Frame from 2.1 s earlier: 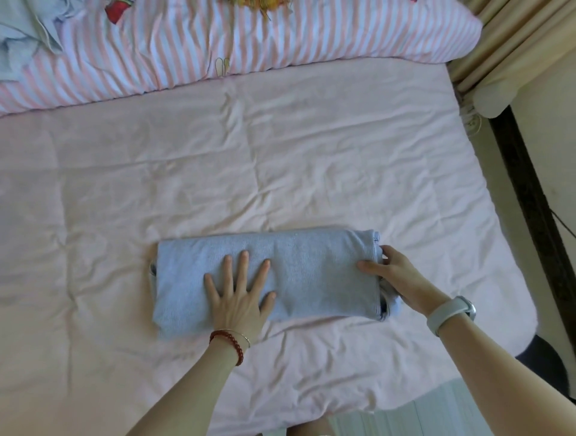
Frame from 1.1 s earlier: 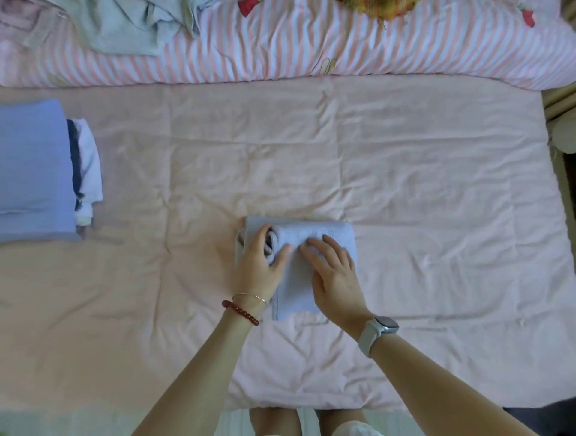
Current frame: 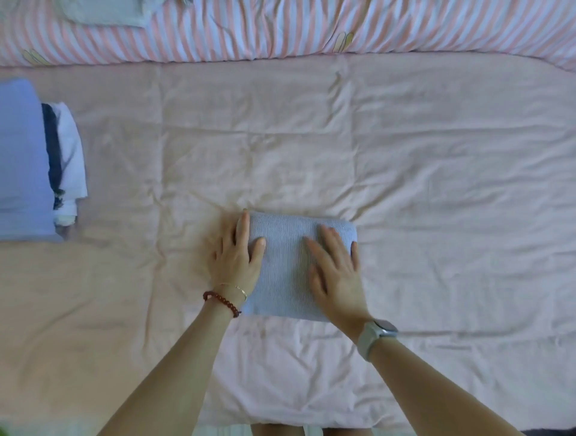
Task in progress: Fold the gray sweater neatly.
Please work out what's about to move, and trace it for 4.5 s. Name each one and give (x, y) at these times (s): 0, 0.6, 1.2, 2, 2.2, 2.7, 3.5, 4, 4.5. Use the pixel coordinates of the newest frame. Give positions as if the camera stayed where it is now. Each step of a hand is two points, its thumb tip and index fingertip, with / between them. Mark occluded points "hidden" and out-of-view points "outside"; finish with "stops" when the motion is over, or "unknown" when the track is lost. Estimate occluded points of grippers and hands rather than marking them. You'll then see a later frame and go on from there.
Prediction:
gray knit sweater: (295, 266) (296, 286) (14, 294) outside outside outside stops
left hand: (260, 239)/(241, 211) (240, 272)/(240, 275) outside outside outside outside outside outside outside
right hand: (316, 264)/(310, 237) (337, 274)/(352, 246) (28, 270)/(79, 218) outside outside outside outside outside outside

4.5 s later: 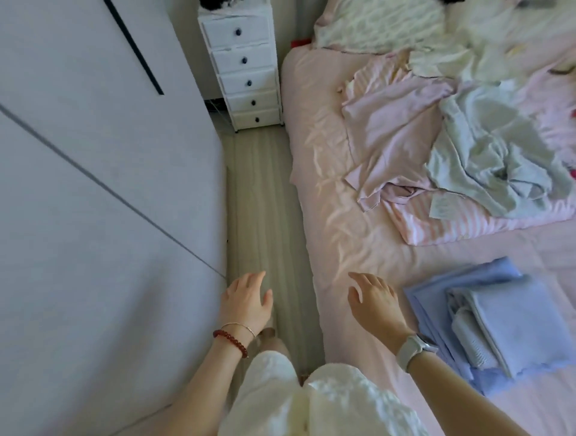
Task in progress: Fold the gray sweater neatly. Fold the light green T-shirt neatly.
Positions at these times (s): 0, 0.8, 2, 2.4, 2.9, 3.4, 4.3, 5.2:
light green T-shirt with pink paw prints: (495, 153) (495, 153) (492, 114) (486, 96) (467, 97) (454, 84) (428, 104) (411, 183)
left hand: (268, 286)/(263, 268) (364, 116)/(370, 114) (461, 124)/(471, 119) (458, 68)/(460, 70) (440, 30)/(445, 24) outside outside (466, 116)/(461, 114)
right hand: (351, 285)/(348, 269) (401, 153)/(409, 151) (478, 101)/(473, 98) (439, 140)/(478, 124) (442, 99)/(449, 94) (476, 59)/(476, 59) outside (485, 176)/(502, 185)

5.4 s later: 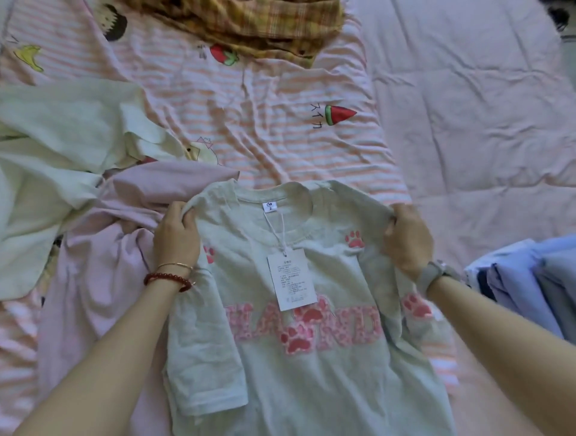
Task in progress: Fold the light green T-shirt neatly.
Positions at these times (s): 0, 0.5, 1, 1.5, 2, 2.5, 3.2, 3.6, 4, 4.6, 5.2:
light green T-shirt with pink paw prints: (301, 324) (307, 303) (306, 288) (306, 292) (319, 300) (324, 326) (329, 332) (326, 331) (325, 331) (322, 341) (317, 358)
left hand: (187, 209)/(186, 217) (303, 207)/(303, 183) (360, 209)/(352, 179) (385, 238)/(382, 205) (384, 229)/(378, 209) (377, 234)/(367, 237) (357, 231)/(339, 235) (359, 234)/(344, 224) (337, 259)/(330, 249) (343, 269)/(326, 267) (277, 320)/(255, 304)
right hand: (394, 218)/(392, 212) (400, 202)/(408, 189) (442, 208)/(454, 219) (449, 234)/(450, 237) (491, 210)/(505, 218) (430, 318)/(421, 277) (438, 330)/(422, 317) (426, 286)/(419, 269) (436, 293)/(428, 283) (408, 337)/(388, 299) (364, 355)/(357, 319)

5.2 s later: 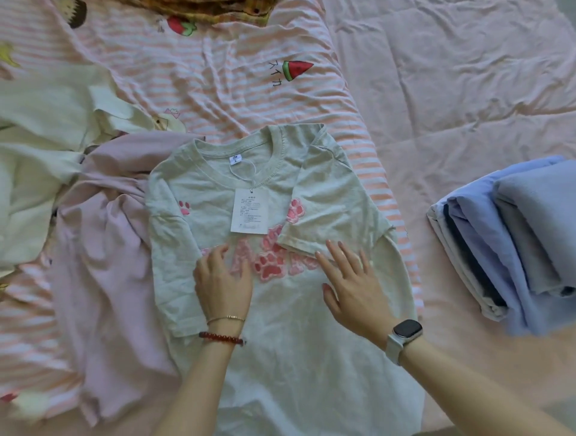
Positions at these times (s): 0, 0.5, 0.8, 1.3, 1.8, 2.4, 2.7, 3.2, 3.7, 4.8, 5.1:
light green T-shirt with pink paw prints: (284, 288) (282, 286) (280, 286) (279, 290) (276, 294) (283, 274) (284, 269) (272, 269) (275, 271) (283, 247) (281, 249)
left hand: (246, 259)/(226, 248) (154, 293)/(150, 295) (103, 289)/(102, 289) (160, 274)/(167, 268) (170, 237)/(166, 243) (203, 203)/(179, 173) (158, 192)/(162, 196) (121, 192)/(114, 183) (192, 233)/(149, 214) (201, 176)/(175, 163) (188, 174)/(175, 173)
right hand: (325, 282)/(320, 253) (231, 280)/(222, 278) (200, 277)/(193, 271) (205, 296)/(218, 268) (218, 295)/(217, 299) (297, 217)/(287, 228) (270, 226)/(264, 239) (226, 204)/(222, 220) (233, 232)/(236, 240) (305, 140)/(297, 113) (300, 126)/(308, 128)

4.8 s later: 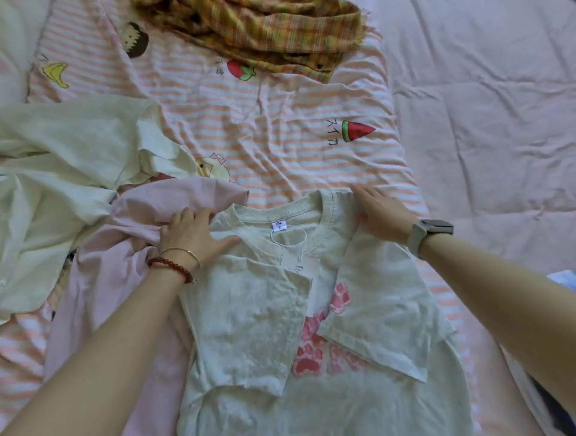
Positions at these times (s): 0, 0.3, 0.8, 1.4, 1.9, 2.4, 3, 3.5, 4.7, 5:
light green T-shirt with pink paw prints: (322, 333) (322, 339) outside outside outside outside (309, 416) (300, 380) (297, 369) (301, 370)
left hand: (239, 235)/(211, 214) (226, 233)/(212, 228) outside/(227, 434) outside (214, 378)/(204, 345) (200, 420)/(197, 433) (156, 370)/(149, 354) outside/(187, 425) (130, 309)/(136, 313) (119, 315)/(123, 320)
right hand: (359, 210)/(352, 180) (359, 199)/(365, 200) (461, 375)/(437, 355) (443, 411)/(429, 387) (419, 333)/(414, 305) (450, 360)/(443, 345) (496, 324)/(476, 303) (428, 434)/(411, 408) (431, 285)/(423, 289) (466, 284)/(472, 314)

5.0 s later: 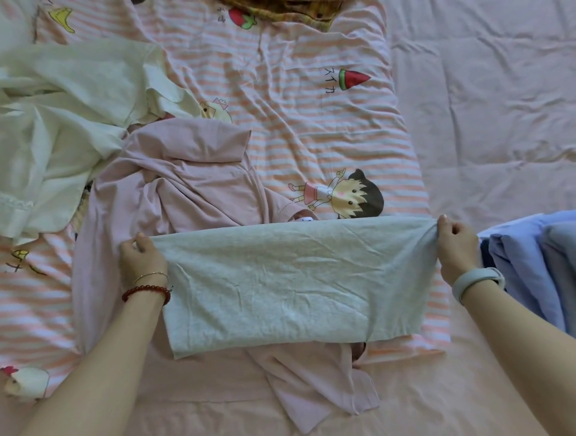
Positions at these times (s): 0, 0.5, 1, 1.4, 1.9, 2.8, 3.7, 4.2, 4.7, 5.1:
light green T-shirt with pink paw prints: (295, 283) (294, 285) (291, 286) (297, 285) (247, 304) (233, 288) (228, 291) (230, 288) (225, 302) (229, 301)
left hand: (135, 234)/(137, 244) (292, 298)/(278, 262) (326, 306)/(311, 266) (327, 301)/(310, 262) (198, 296)/(230, 292) (239, 280)/(239, 262) (178, 330)/(182, 300) (178, 331)/(174, 302) (175, 307)/(174, 320) (165, 291)/(156, 292)
right hand: (444, 214)/(447, 238) (412, 258)/(409, 256) (411, 271)/(409, 267) (429, 271)/(420, 273) (277, 281)/(256, 246) (302, 352)/(297, 320) (264, 368)/(276, 318) (283, 331)/(282, 302) (267, 285)/(261, 252) (244, 267)/(238, 236)

